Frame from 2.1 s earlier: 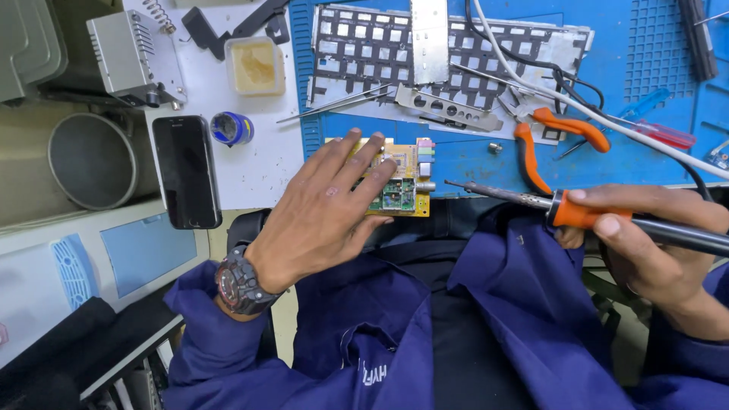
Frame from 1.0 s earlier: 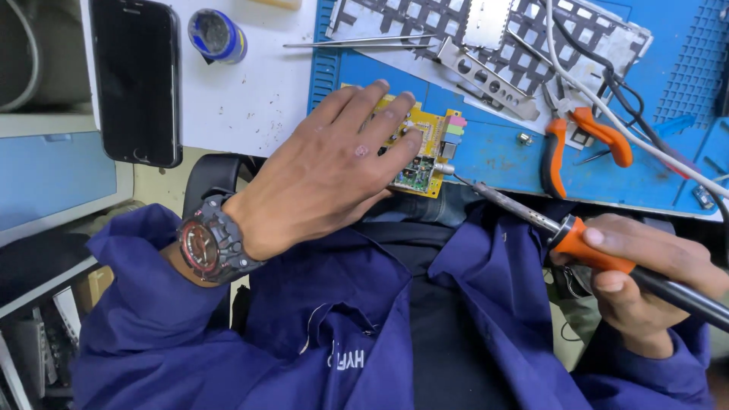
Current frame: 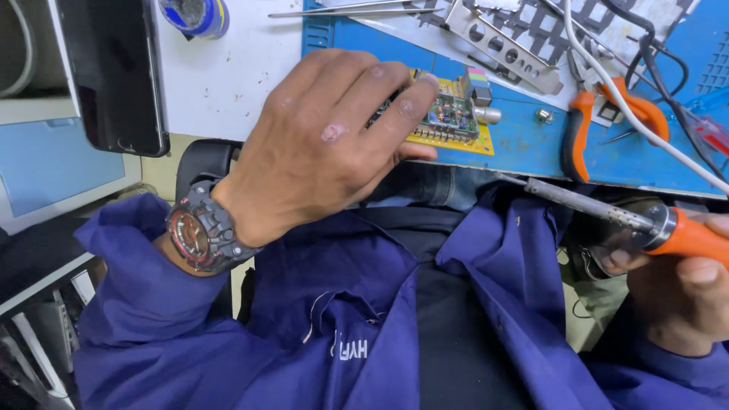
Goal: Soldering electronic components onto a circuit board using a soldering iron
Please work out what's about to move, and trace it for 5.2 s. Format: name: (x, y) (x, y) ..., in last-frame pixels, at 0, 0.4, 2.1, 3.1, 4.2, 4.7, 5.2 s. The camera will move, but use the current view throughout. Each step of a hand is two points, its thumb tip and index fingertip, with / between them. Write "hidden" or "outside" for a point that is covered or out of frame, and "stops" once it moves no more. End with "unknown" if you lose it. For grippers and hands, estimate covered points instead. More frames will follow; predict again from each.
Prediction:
yellow circuit board: (424, 114) (428, 113) (402, 122) (406, 127) (410, 126) stops
soldering iron with orange and black handle: (681, 233) (680, 249) (698, 251) outside (720, 234) (709, 238) (702, 238)
left hand: (445, 152)/(423, 87) (452, 145)/(422, 85) (394, 92)/(391, 93) (391, 97)/(398, 102) (403, 97)/(402, 103) (390, 91)/(404, 100) (396, 92)/(403, 103)
right hand: (701, 268)/(706, 217) (687, 284)/(718, 239) outside outside outside outside (721, 277)/(727, 226)

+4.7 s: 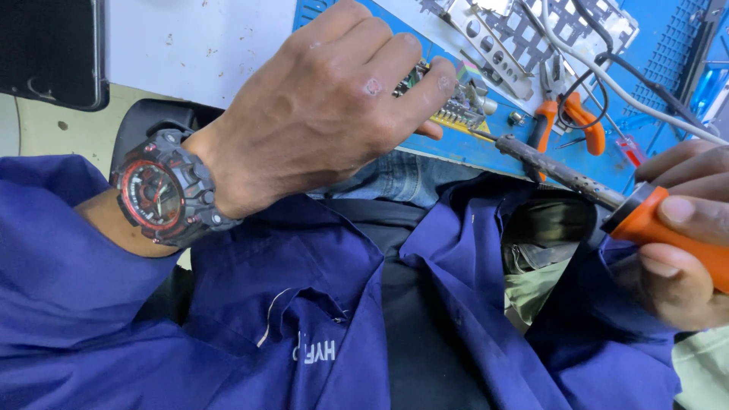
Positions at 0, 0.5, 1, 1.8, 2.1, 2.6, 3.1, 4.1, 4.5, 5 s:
yellow circuit board: (428, 96) (427, 95) (428, 94) (399, 95) (398, 98) (405, 104) (405, 103) (395, 98) (400, 101) (401, 101)
soldering iron with orange and black handle: (652, 219) (645, 219) (641, 226) (492, 260) (479, 267) (484, 266) (487, 264) (510, 260) (507, 253) (502, 252)
left hand: (414, 60)/(423, 72) (418, 61)/(420, 75) (433, 66)/(424, 76) (406, 106)/(418, 92) (406, 106)/(424, 82) (405, 113)/(425, 89) (409, 113)/(423, 90) (390, 109)/(420, 84) (369, 160)/(430, 87) (382, 161)/(430, 86)
right hand: (666, 249)/(672, 206) (659, 250)/(665, 209) (643, 261)/(656, 219) (466, 264)/(485, 259) (458, 263)/(480, 264) (467, 265)/(482, 259) (467, 266)/(489, 260) (501, 301)/(510, 273) (507, 267)/(499, 255) (501, 271)/(496, 251)

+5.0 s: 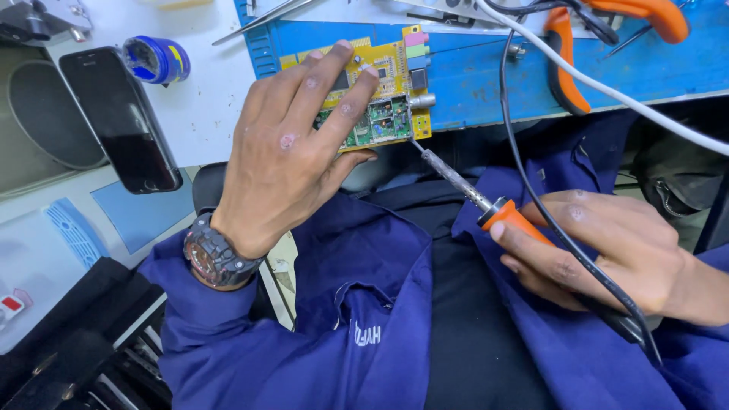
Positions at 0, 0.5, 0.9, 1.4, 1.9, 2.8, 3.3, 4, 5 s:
soldering iron with orange and black handle: (509, 223) (501, 237) (498, 242) (539, 193) (548, 170) (543, 182) (522, 205) (541, 211) (624, 159)
metal tweezers: (264, 18) (264, 18) (264, 18) (264, 18) (264, 18) (264, 18) (264, 18) (264, 18) outside
left hand: (372, 155)/(368, 73) (380, 155)/(374, 76) (392, 158)/(378, 78) (391, 153)/(377, 75) (388, 155)/(377, 74) (385, 156)/(374, 78) (387, 157)/(373, 78) (376, 171)/(351, 74) (79, 36)/outside
right hand: (514, 246)/(498, 225) (496, 252)/(494, 242) (489, 258)/(487, 248) (549, 213)/(533, 184) (562, 194)/(541, 171) (559, 213)/(539, 176) (529, 235)/(516, 206) (552, 235)/(540, 201) (692, 127)/(615, 136)

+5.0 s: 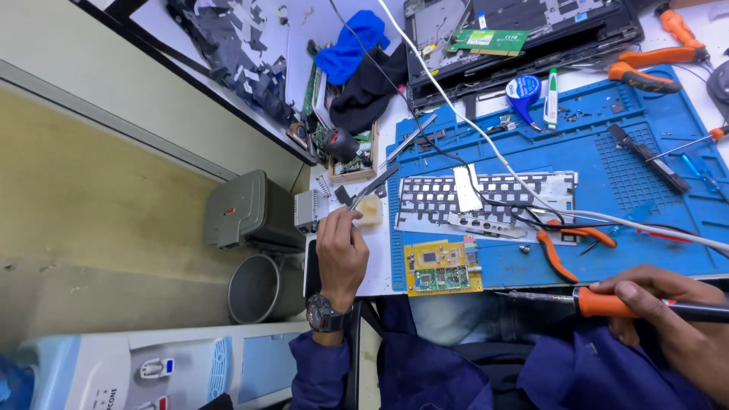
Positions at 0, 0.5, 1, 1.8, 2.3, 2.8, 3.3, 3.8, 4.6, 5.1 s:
soldering iron with orange and black handle: (599, 303) (601, 307) (604, 308) (606, 309) (604, 309) (608, 311) (610, 312) (609, 311) (590, 300) (577, 319)
metal tweezers: (357, 202) (338, 218) (333, 215) (330, 216) (332, 215) (331, 217) (331, 217) (332, 218) (397, 294) (452, 324)
left hand: (348, 226)/(359, 214) (350, 214)/(347, 206) (348, 210)/(347, 207) (350, 211)/(348, 212) (349, 211)/(347, 210) (349, 212)/(349, 213) (349, 212)/(349, 212) (350, 213)/(350, 213) (414, 281)/(412, 279) (465, 317)/(458, 317)
right hand: (621, 282)/(592, 291) (625, 286)/(597, 294) (632, 290)/(604, 295) (633, 294)/(610, 297) (632, 295)/(609, 298) (637, 298)/(614, 300) (639, 298)/(617, 302) (638, 299)/(616, 299) (622, 302)/(596, 288) (593, 329)/(586, 308)

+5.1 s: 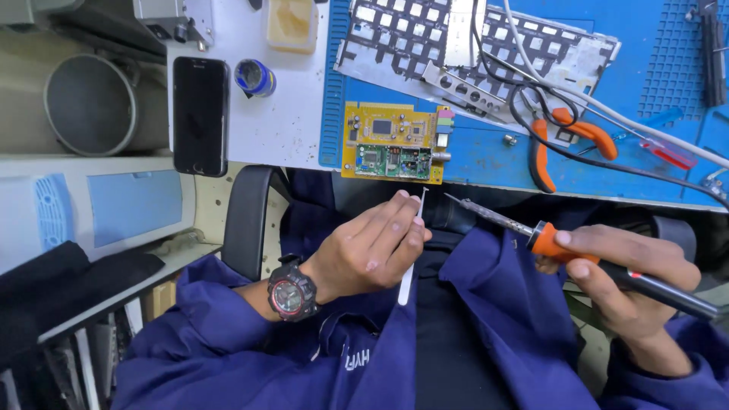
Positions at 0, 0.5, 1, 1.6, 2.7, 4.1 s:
soldering iron with orange and black handle: (554, 244) (550, 245) (523, 251) (507, 252) (515, 251) (507, 253)
metal tweezers: (413, 245) (397, 245) stops
left hand: (430, 233)/(416, 228) (411, 232)/(398, 237) (408, 228)/(400, 232) (410, 229)/(403, 231) (409, 228)/(401, 238) (408, 237)/(402, 239)
right hand: (572, 260)/(567, 233) (554, 259)/(575, 234) (525, 271)/(538, 249) (509, 273)/(515, 251) (517, 272)/(523, 250) (509, 275)/(513, 254)

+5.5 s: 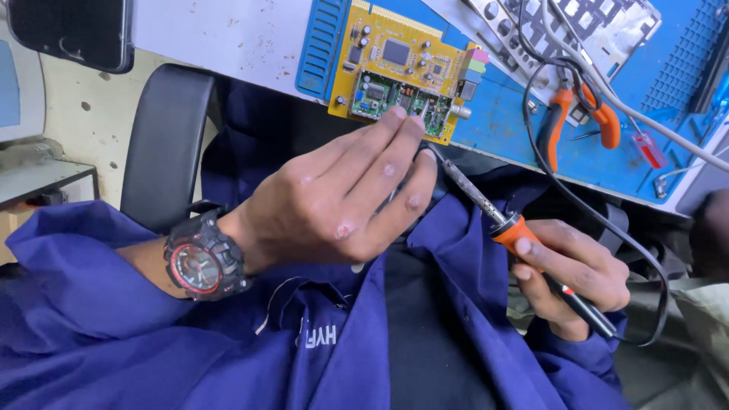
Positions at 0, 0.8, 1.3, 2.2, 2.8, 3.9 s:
yellow circuit board: (401, 73) (422, 75) (407, 63) (409, 62) (409, 65) (441, 73)
soldering iron with orange and black handle: (517, 237) (552, 246) (529, 227) (533, 206) (521, 215) (544, 206)
metal tweezers: (390, 191) (407, 49) (390, 79) (391, 72) (391, 65) (453, 35)
left hand: (426, 176)/(423, 160) (449, 133)/(441, 73) (444, 113)/(422, 67) (440, 118)/(424, 66) (438, 122)/(425, 62) (469, 122)/(446, 48)
right hand: (517, 265)/(517, 251) (558, 275)/(555, 246) (529, 261)/(535, 227) (524, 247)/(532, 212) (509, 222)/(521, 219) (532, 221)/(537, 209)

